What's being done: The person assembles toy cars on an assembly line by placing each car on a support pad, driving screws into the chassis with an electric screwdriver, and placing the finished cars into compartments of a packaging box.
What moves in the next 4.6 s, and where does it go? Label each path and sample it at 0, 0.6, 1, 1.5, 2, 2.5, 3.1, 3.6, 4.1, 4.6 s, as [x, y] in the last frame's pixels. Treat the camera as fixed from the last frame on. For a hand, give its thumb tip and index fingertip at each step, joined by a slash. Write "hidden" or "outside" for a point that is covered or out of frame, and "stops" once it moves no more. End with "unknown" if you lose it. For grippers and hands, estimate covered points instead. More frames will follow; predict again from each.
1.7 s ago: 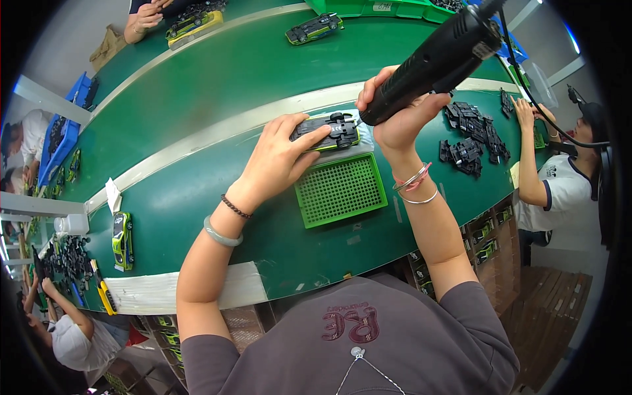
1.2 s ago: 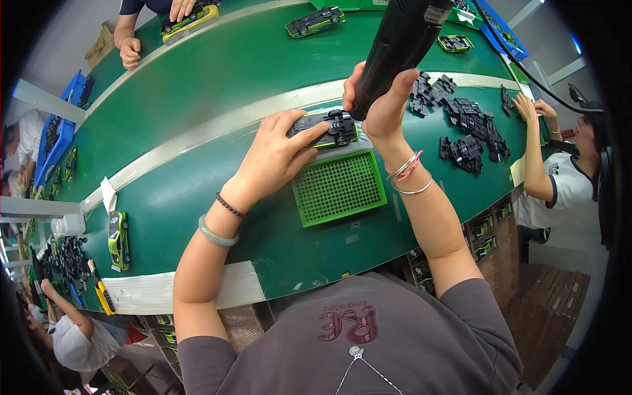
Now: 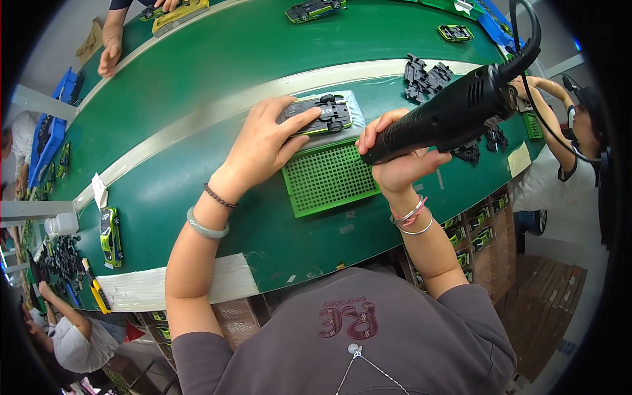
black electric screwdriver: [439, 117] [468, 87] [314, 12] [281, 28] [263, 29] [464, 83] [447, 109] [442, 109] [439, 96] [443, 95]
lime green and black toy car: hidden [304, 118] [303, 121] [307, 122] [305, 119] [183, 89] [267, 63] [256, 64] [104, 207] [157, 216]
right hand: [458, 164]/[380, 127] [495, 146]/[390, 91] [352, 60]/[260, 72] [301, 55]/[250, 86] [278, 54]/[246, 95] [492, 128]/[403, 84] [465, 142]/[409, 115] [458, 145]/[406, 116] [455, 123]/[408, 104] [462, 124]/[410, 103]

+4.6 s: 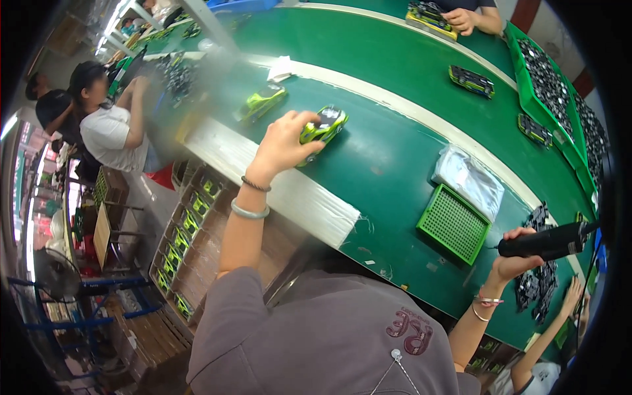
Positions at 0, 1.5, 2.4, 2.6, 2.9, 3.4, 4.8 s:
black electric screwdriver: [543, 242] [525, 229] [525, 229] [525, 229] [525, 229] [525, 229] [531, 215]
lime green and black toy car: [320, 130] [429, 206] [420, 202] [419, 200] [417, 201] [428, 205] [319, 118]
lime green and black toy car: [471, 81] [471, 81] [471, 81] [471, 81] [471, 81] [471, 81] [491, 99]
left hand: [315, 144]/[313, 120] [440, 202]/[440, 188] [435, 198]/[439, 176] [430, 200]/[437, 174] [428, 202]/[435, 173] [438, 208]/[445, 184] [482, 105]/[487, 91]
right hand: [541, 266]/[524, 229] [446, 196]/[446, 180] [448, 224]/[471, 199] [458, 258]/[487, 217] [463, 258]/[483, 217] [445, 214]/[446, 190] [512, 230]/[530, 228]

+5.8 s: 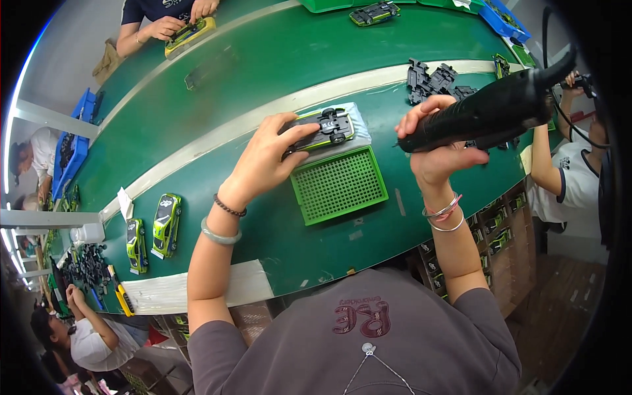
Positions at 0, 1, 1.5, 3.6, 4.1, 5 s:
black electric screwdriver: [474, 114] [424, 128] [459, 85] [408, 100] [395, 94] [259, 59]
lime green and black toy car: [317, 131] [318, 131] [316, 131] [316, 130] [313, 130] [303, 136]
left hand: [301, 155]/[315, 127] [304, 154]/[317, 126] [306, 152]/[317, 128] [306, 153]/[319, 127] [303, 158]/[306, 113] [282, 159]/[277, 125]
right hand: [489, 168]/[421, 106] [435, 180]/[371, 138] [491, 149]/[391, 89] [433, 144]/[361, 118] [423, 141]/[357, 114] [292, 96]/[255, 102]

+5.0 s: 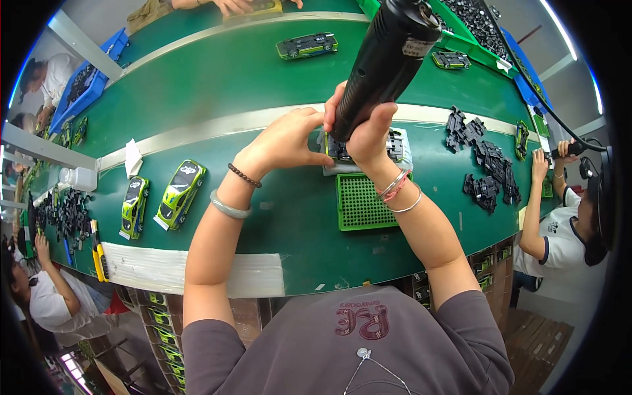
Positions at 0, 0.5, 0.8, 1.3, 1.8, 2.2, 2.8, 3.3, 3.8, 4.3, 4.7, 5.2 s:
black electric screwdriver: [383, 67] [373, 67] [490, 104] [479, 150] [479, 152] [477, 148] [470, 151] [469, 152] [468, 150] [465, 143] [467, 134] [474, 134]
lime green and black toy car: [361, 146] [367, 147] [366, 144] [365, 143] [364, 143] [359, 144] [266, 78] [402, 87] [213, 94] [105, 218] [163, 345] [187, 297]
left hand: [328, 161]/[332, 128] [329, 161]/[330, 127] [335, 160]/[341, 129] [337, 160]/[341, 153] [337, 163]/[344, 154] [326, 164]/[330, 123] [270, 97]/[275, 74] [402, 91]/[407, 80] [201, 111]/[209, 89] [114, 234]/[98, 215] [165, 342]/[155, 344] [180, 295]/[178, 296]
right hand: [400, 112]/[335, 99] [394, 87]/[334, 108] [506, 152]/[426, 100] [487, 183]/[442, 152] [484, 182]/[439, 155] [482, 177]/[438, 152] [475, 179]/[436, 153] [472, 183]/[433, 155] [470, 178]/[435, 151] [478, 164]/[440, 140] [483, 153]/[443, 129] [491, 150]/[450, 129]

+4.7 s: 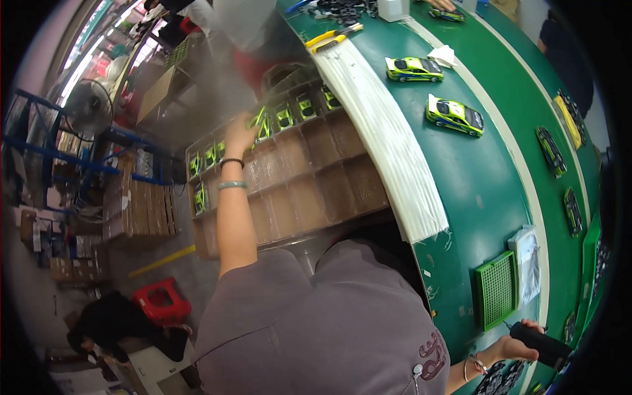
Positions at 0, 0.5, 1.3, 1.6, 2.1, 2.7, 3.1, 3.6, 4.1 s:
black electric screwdriver: [540, 345] [541, 350] [536, 347] [536, 347] [538, 346] [532, 369] [544, 345] [540, 340] [542, 336]
lime green and black toy car: [455, 116] [455, 116] [455, 116] [455, 116] [455, 116] [455, 116] [455, 116] [455, 116] [401, 54]
lime green and black toy car: [257, 125] [326, 141] hidden hidden hidden hidden hidden hidden hidden
lime green and black toy car: [551, 151] [551, 151] [551, 151] [557, 163] [565, 219] [535, 273] [536, 275] [541, 268] [541, 268]
left hand: [262, 126]/[253, 116] [327, 132]/[320, 131] [436, 72]/[431, 60] [546, 156]/[559, 152] [551, 219]/[565, 208] [519, 272]/[536, 269] [519, 271]/[536, 270] [520, 225]/[547, 212] [396, 62]/[395, 42]
right hand: [533, 361]/[538, 325] [534, 367]/[539, 331] [522, 366]/[529, 330] [524, 361]/[528, 326] [525, 357]/[530, 321] [511, 388]/[533, 336] [525, 367]/[538, 310] [522, 364]/[538, 309] [529, 357]/[540, 307]

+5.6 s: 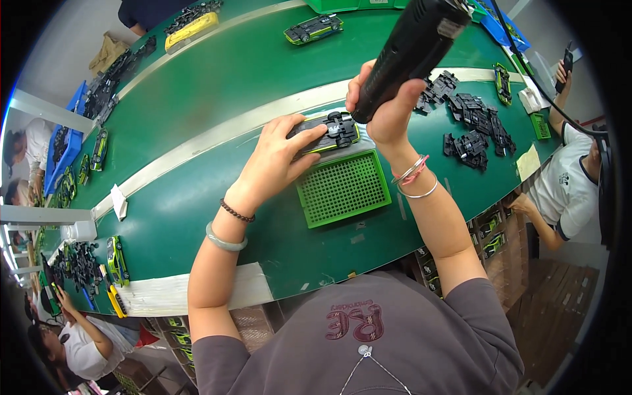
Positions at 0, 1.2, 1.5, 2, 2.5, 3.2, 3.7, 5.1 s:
black electric screwdriver: [407, 57] [413, 106] [411, 104] [421, 101] [301, 50] [244, 58] [461, 101] [453, 130]
lime green and black toy car: [323, 133] [320, 134] [316, 135] [310, 137] [312, 140] [315, 135] [278, 129] [282, 72]
right hand: [426, 84]/[359, 83] [438, 150]/[364, 123] [429, 150]/[361, 123] [454, 151]/[364, 113] [330, 98]/[266, 96] [256, 94]/[259, 118] [465, 158]/[392, 100] [464, 169]/[416, 134]

